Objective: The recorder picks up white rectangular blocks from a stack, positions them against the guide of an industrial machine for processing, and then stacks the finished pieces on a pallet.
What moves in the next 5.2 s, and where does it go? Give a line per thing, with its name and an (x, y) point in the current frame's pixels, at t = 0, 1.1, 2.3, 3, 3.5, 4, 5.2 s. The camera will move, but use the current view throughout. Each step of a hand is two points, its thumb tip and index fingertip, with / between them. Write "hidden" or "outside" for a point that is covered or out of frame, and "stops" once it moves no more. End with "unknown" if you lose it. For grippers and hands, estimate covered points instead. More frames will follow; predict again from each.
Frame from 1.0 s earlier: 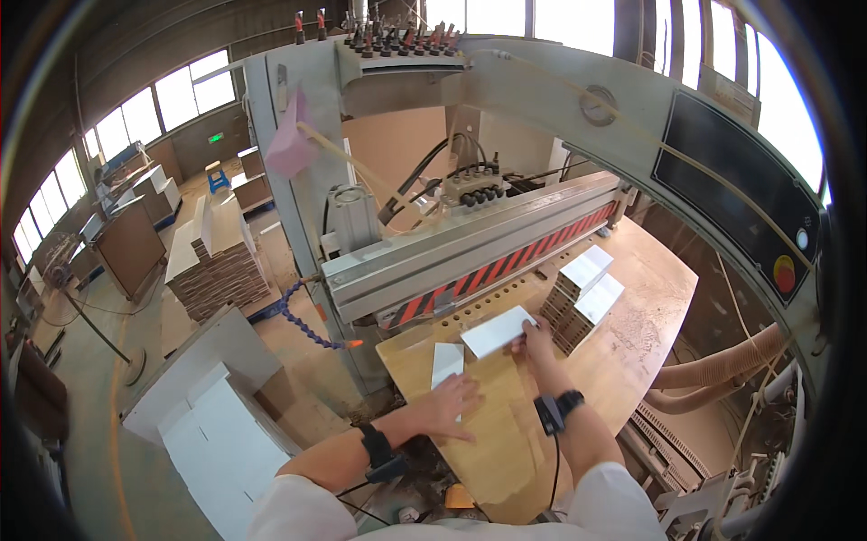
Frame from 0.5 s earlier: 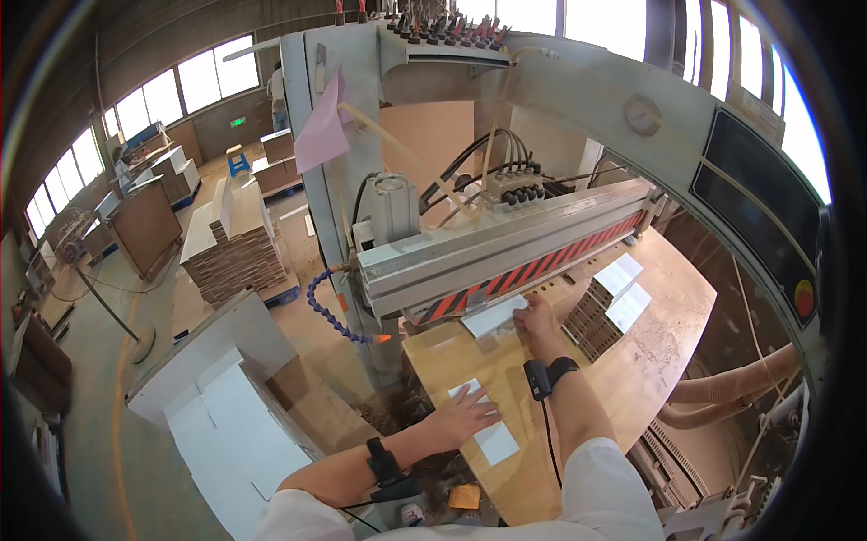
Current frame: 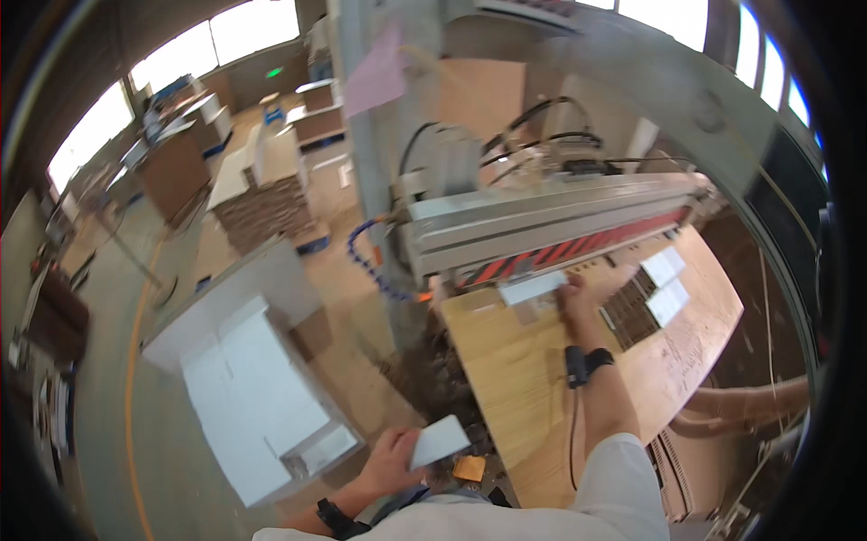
white rectangular block: (435, 442) (327, 449) stops
white rectangular block: (531, 287) (535, 290) (535, 290) (535, 290) (524, 292) (518, 287) (376, 476)
white rectangular block: hidden hidden (637, 325) (616, 339) (617, 367) (611, 401) (534, 286)
left hand: (420, 470)/(421, 437) (380, 440)/(374, 423) (537, 418)/(534, 412) (536, 414)/(536, 404) (563, 300)/(567, 289) (562, 297)/(565, 291) (399, 490)/(388, 461)
right hand: (562, 284)/(571, 274) (578, 331)/(573, 330) (623, 311)/(639, 292) (607, 330)/(623, 308) (621, 359)/(638, 340) (628, 386)/(629, 374) (557, 278)/(565, 271)

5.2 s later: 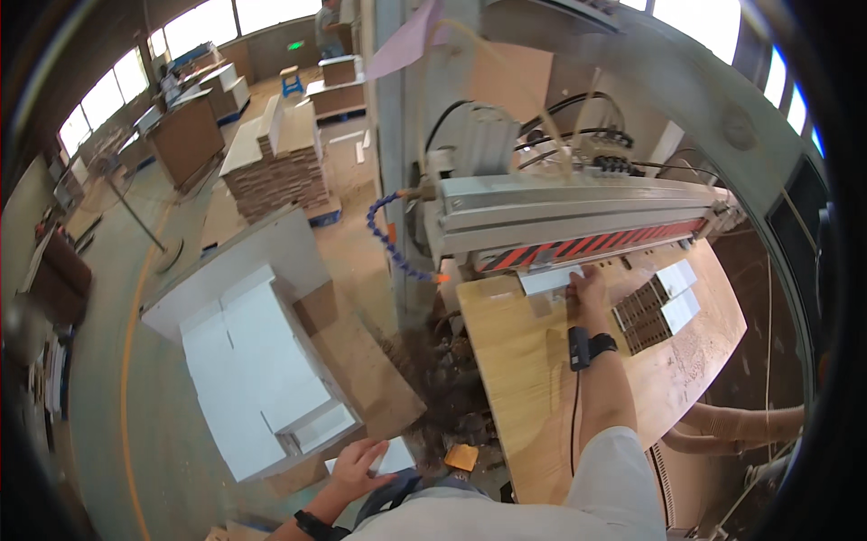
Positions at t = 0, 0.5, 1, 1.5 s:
white rectangular block: (375, 460) (322, 432) (310, 426) (328, 432)
left hand: (395, 476)/(387, 444) (356, 440)/(349, 417) (343, 432)/(340, 421) (452, 410)/(455, 397)
right hand: (571, 274)/(580, 267) (600, 309)/(608, 302) (593, 338)/(592, 335) (579, 337)/(574, 339)

